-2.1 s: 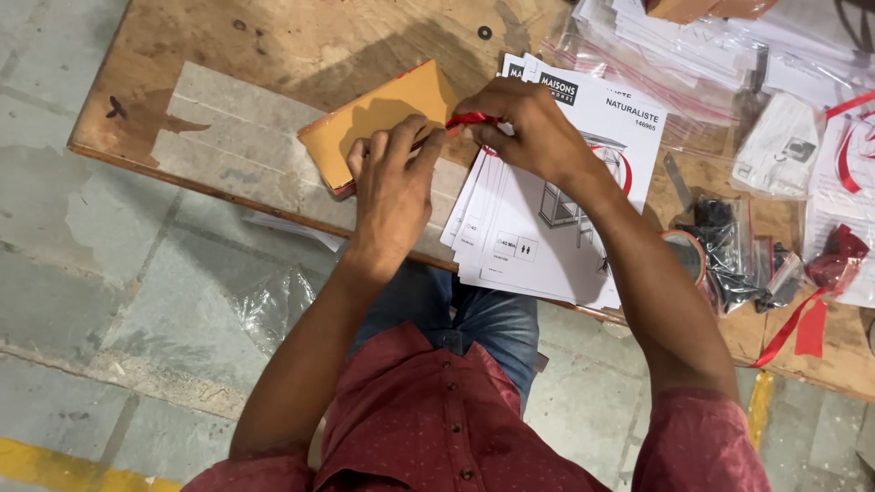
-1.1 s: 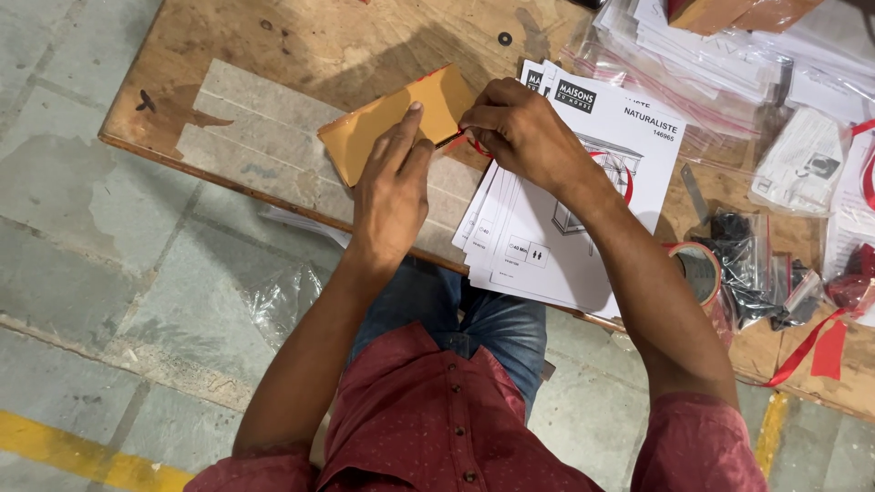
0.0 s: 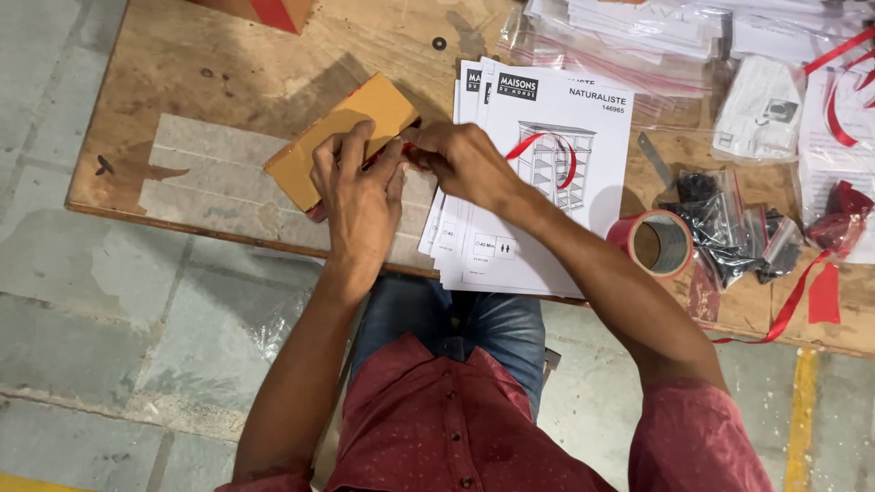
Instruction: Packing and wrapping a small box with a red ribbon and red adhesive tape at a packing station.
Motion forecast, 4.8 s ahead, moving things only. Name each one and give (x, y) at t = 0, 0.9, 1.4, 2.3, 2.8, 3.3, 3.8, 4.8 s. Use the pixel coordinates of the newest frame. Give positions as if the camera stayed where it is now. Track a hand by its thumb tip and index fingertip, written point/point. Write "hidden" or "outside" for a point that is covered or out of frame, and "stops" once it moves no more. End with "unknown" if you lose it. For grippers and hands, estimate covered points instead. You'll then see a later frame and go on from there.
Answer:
small brown cardboard box: (342, 144) (332, 145) (336, 142) (345, 139) (337, 150) (329, 153) (337, 142) (328, 128)
red satin ribbon: (536, 138) (441, 157) (592, 103) (517, 106) (508, 114) (539, 106) (527, 96) (490, 126)
left hand: (405, 172)/(399, 147) (398, 165)/(394, 148) (395, 166)/(397, 146) (395, 150)/(400, 138) (400, 158)/(398, 147) (397, 160)/(395, 147) (392, 157)/(395, 134) (378, 143)/(383, 113)
right hand: (423, 158)/(402, 140) (470, 180)/(466, 151) (726, 59)/outside (648, 289)/(665, 268) (526, 213)/(530, 175) (417, 132)/(416, 124) (425, 115)/(427, 113) (540, 160)/(559, 119)

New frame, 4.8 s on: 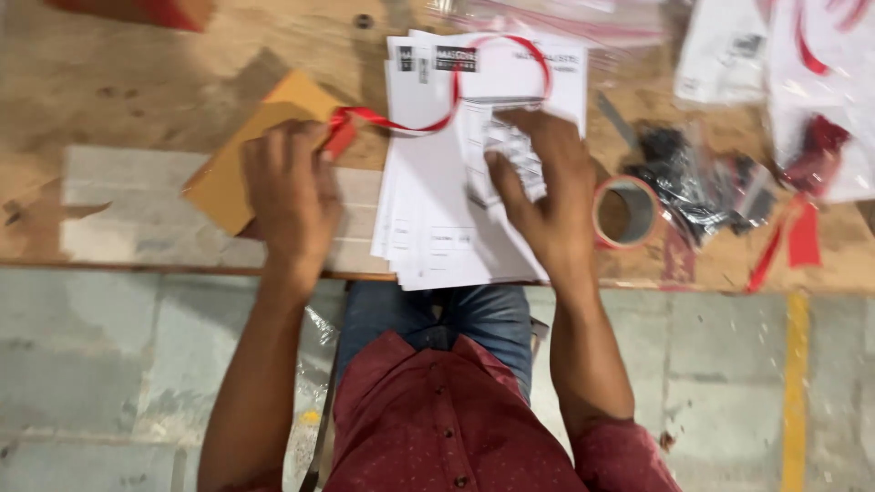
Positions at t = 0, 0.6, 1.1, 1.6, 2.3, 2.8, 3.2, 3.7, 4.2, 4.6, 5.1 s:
small brown cardboard box: (264, 153) (290, 181) stops
red satin ribbon: (448, 115) (474, 136) stops
roll of red tape: (623, 212) (634, 222) (619, 304) (623, 298) (585, 325) (524, 338) (483, 364) (486, 314) (416, 309) (404, 333) (383, 347)
left hand: (324, 159)/(321, 127) (430, 234)/(422, 206) (524, 396)/(501, 306) (498, 414)/(479, 319) (457, 375)/(451, 310) (466, 352)/(466, 317) (428, 361)/(418, 336) (408, 376)/(400, 356) (316, 446)/(321, 426) (302, 484)/outside (308, 460)/(279, 466)
right hand: (493, 157)/(505, 110) (611, 252)/(622, 238) (643, 324)/(637, 338) (619, 333)/(606, 312) (658, 424)/(647, 409) (604, 278)/(601, 277) (507, 351)/(525, 349) (521, 250)/(531, 260) (484, 358)/(475, 330) (455, 319)/(452, 301) (439, 362)/(426, 330)

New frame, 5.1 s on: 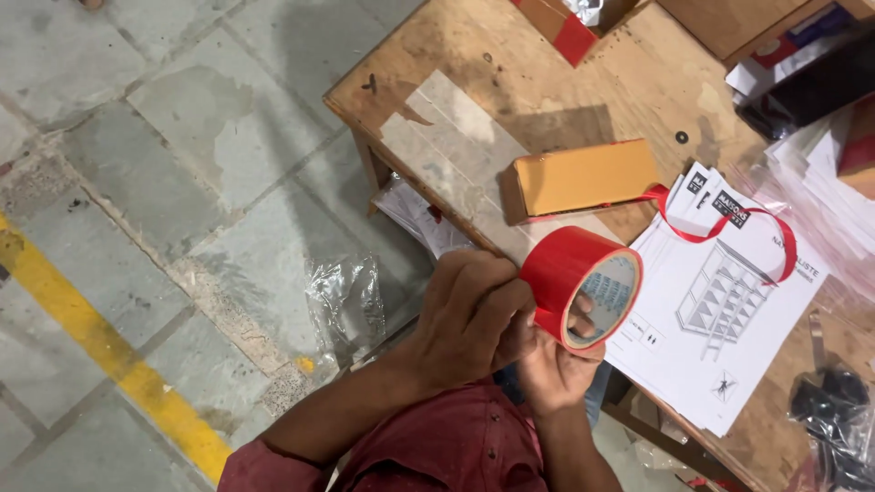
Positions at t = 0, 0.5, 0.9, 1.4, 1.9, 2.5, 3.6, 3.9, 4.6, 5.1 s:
small brown cardboard box: (584, 179) (584, 179) (584, 179) (584, 179) (584, 179) (584, 179) (581, 158) (575, 159) stops
roll of red tape: (581, 288) (589, 284) (631, 275) (628, 323) (616, 338) (649, 311) (642, 207) stops
left hand: (536, 308)/(526, 293) (550, 303)/(548, 299) (588, 280)/(591, 272) (616, 321)/(630, 305) (611, 347)/(628, 307) (647, 275)/(652, 272) (646, 109)/(623, 126) (637, 112)/(622, 120) (629, 100)/(619, 104) (621, 109)/(604, 106)
right hand: (586, 336)/(590, 308) (586, 337)/(581, 292) (642, 340)/(704, 316) (604, 342)/(681, 299) (617, 340)/(608, 325) (653, 327)/(677, 265) (639, 174)/(625, 181) (636, 170)/(624, 179) stops

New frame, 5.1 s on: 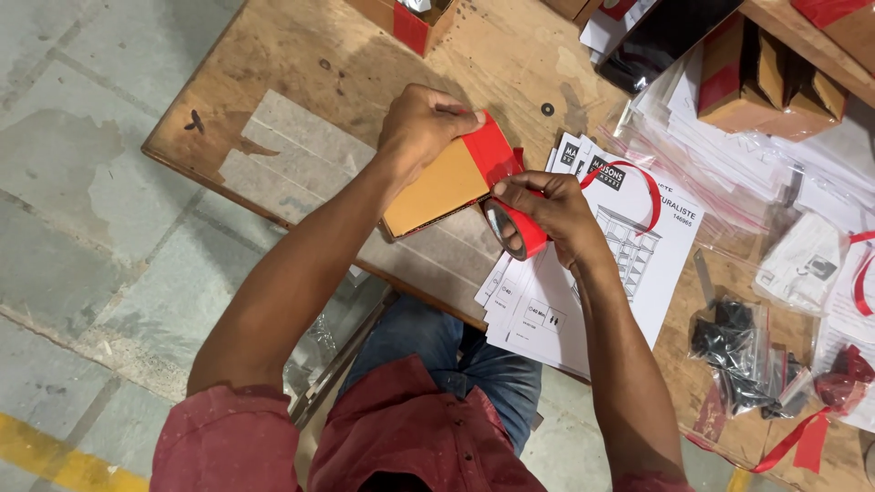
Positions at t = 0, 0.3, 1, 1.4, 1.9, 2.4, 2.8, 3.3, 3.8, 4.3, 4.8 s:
small brown cardboard box: (446, 178) (451, 180) (442, 187) (455, 233) (497, 323) (528, 386) (514, 385) (496, 373) (497, 388) (478, 364) (471, 363)
red satin ribbon: (607, 165) (607, 165) (616, 172) (594, 204) (593, 246) (593, 300) (575, 290) (563, 276) (581, 299) (525, 256) (515, 257)
roll of red tape: (515, 225) (517, 228) (511, 225) (556, 271) (579, 328) (600, 302) (593, 301) (590, 306) (590, 331) (562, 345) (557, 324)
left hand: (480, 119)/(466, 115) (454, 129)/(455, 109) (470, 210)/(507, 140) (484, 252)/(515, 139) (528, 357)/(567, 219) (535, 434)/(592, 346) (532, 429)/(577, 380) (525, 405)/(544, 302) (542, 437)/(552, 297) (501, 354)/(496, 250) (488, 344)/(482, 248)
right hand: (498, 187)/(493, 196) (500, 189)/(495, 195) (519, 189)/(504, 192) (561, 250)/(547, 248) (582, 323)/(570, 313) (571, 366)/(582, 379) (567, 376)/(578, 377) (556, 366)/(573, 332) (549, 363)/(547, 331) (525, 363)/(578, 314) (552, 346)/(552, 288)

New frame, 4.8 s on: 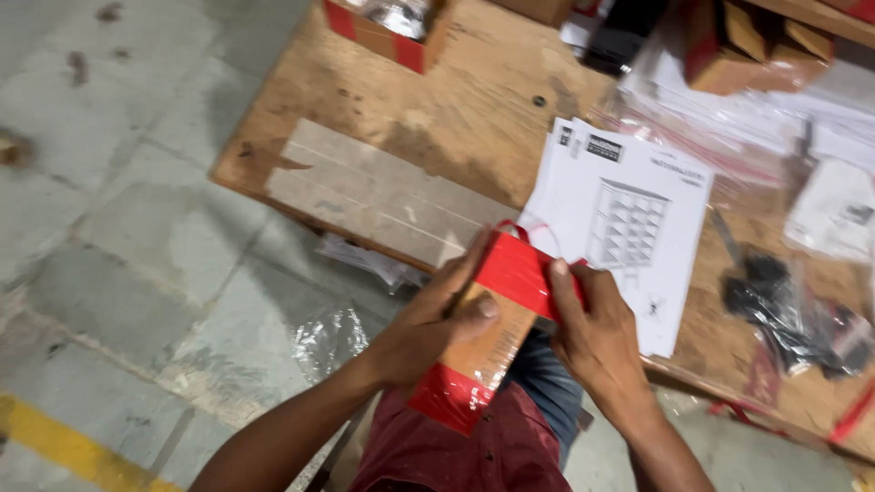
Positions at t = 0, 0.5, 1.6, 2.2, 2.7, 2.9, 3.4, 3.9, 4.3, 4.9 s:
small brown cardboard box: (485, 331) (482, 330) (478, 349) (492, 304) (491, 318) (494, 326) (441, 239) (445, 204) (452, 175) (454, 176)
red satin ribbon: (510, 227) hidden (502, 242) (519, 240) (512, 233) (509, 240) (485, 285) (499, 260) stops
roll of red tape: (569, 294) (558, 302) (550, 301) (552, 285) (553, 272) (550, 280) (530, 254) (524, 229) (529, 209) (527, 210)
left hand: (492, 302)/(481, 225) (492, 310)/(490, 236) (460, 306)/(491, 263) (454, 266)/(519, 288) (451, 261)/(477, 240) (469, 282)/(472, 226) (468, 196)/(483, 199) (480, 171)/(479, 142) (494, 222)/(516, 175) (500, 226)/(516, 182)
right hand: (572, 321)/(554, 255) (581, 325)/(577, 250) (557, 309)/(563, 265) (522, 317)/(544, 241) (545, 300)/(511, 253) (538, 303)/(501, 260) (517, 272)/(551, 189) (557, 222)/(580, 182) (732, 246)/(735, 235) (717, 241)/(723, 242)

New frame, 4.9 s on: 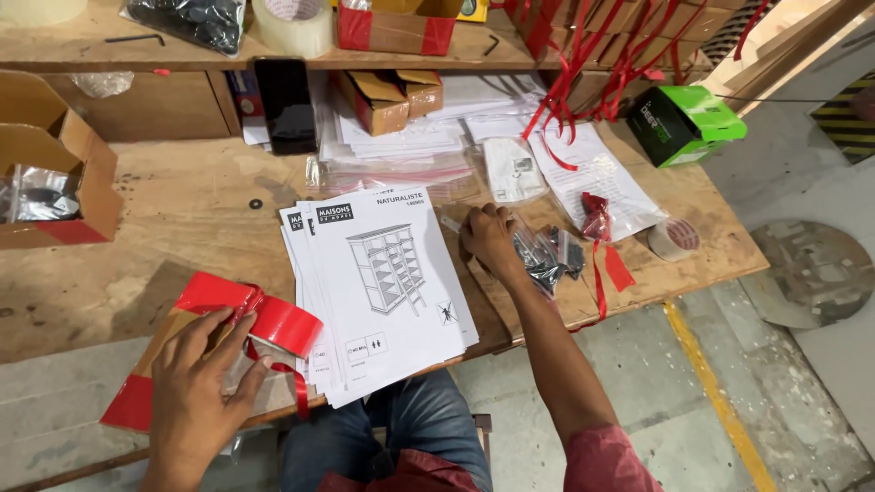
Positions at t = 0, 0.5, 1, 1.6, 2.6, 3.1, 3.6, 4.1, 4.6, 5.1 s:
roll of red tape: (283, 331) (284, 325) (288, 317) (280, 329) (259, 347) (264, 346) (268, 351) (271, 350) (274, 338) (280, 343)
thin metal cutter blade: (453, 225) (453, 225) (460, 225) (445, 218) (175, 324) (157, 360) (241, 310) (296, 277) (335, 254) (324, 253)
left hand: (267, 364)/(252, 316) (267, 362)/(252, 311) (269, 351)/(257, 298) (263, 360)/(247, 311) (264, 377)/(258, 346) (268, 378)/(263, 343) (269, 382)/(265, 351) (268, 387)/(278, 352) (268, 379)/(282, 339) (278, 396)/(290, 355)
right hand: (465, 230)/(469, 227) (459, 231)/(468, 230) (460, 229)/(468, 226) (454, 230)/(465, 223) (291, 282)/(243, 286) (254, 310)/(224, 307) (259, 319)/(229, 314) (294, 274)/(282, 268) (363, 241)/(354, 229) (272, 324)/(256, 313)

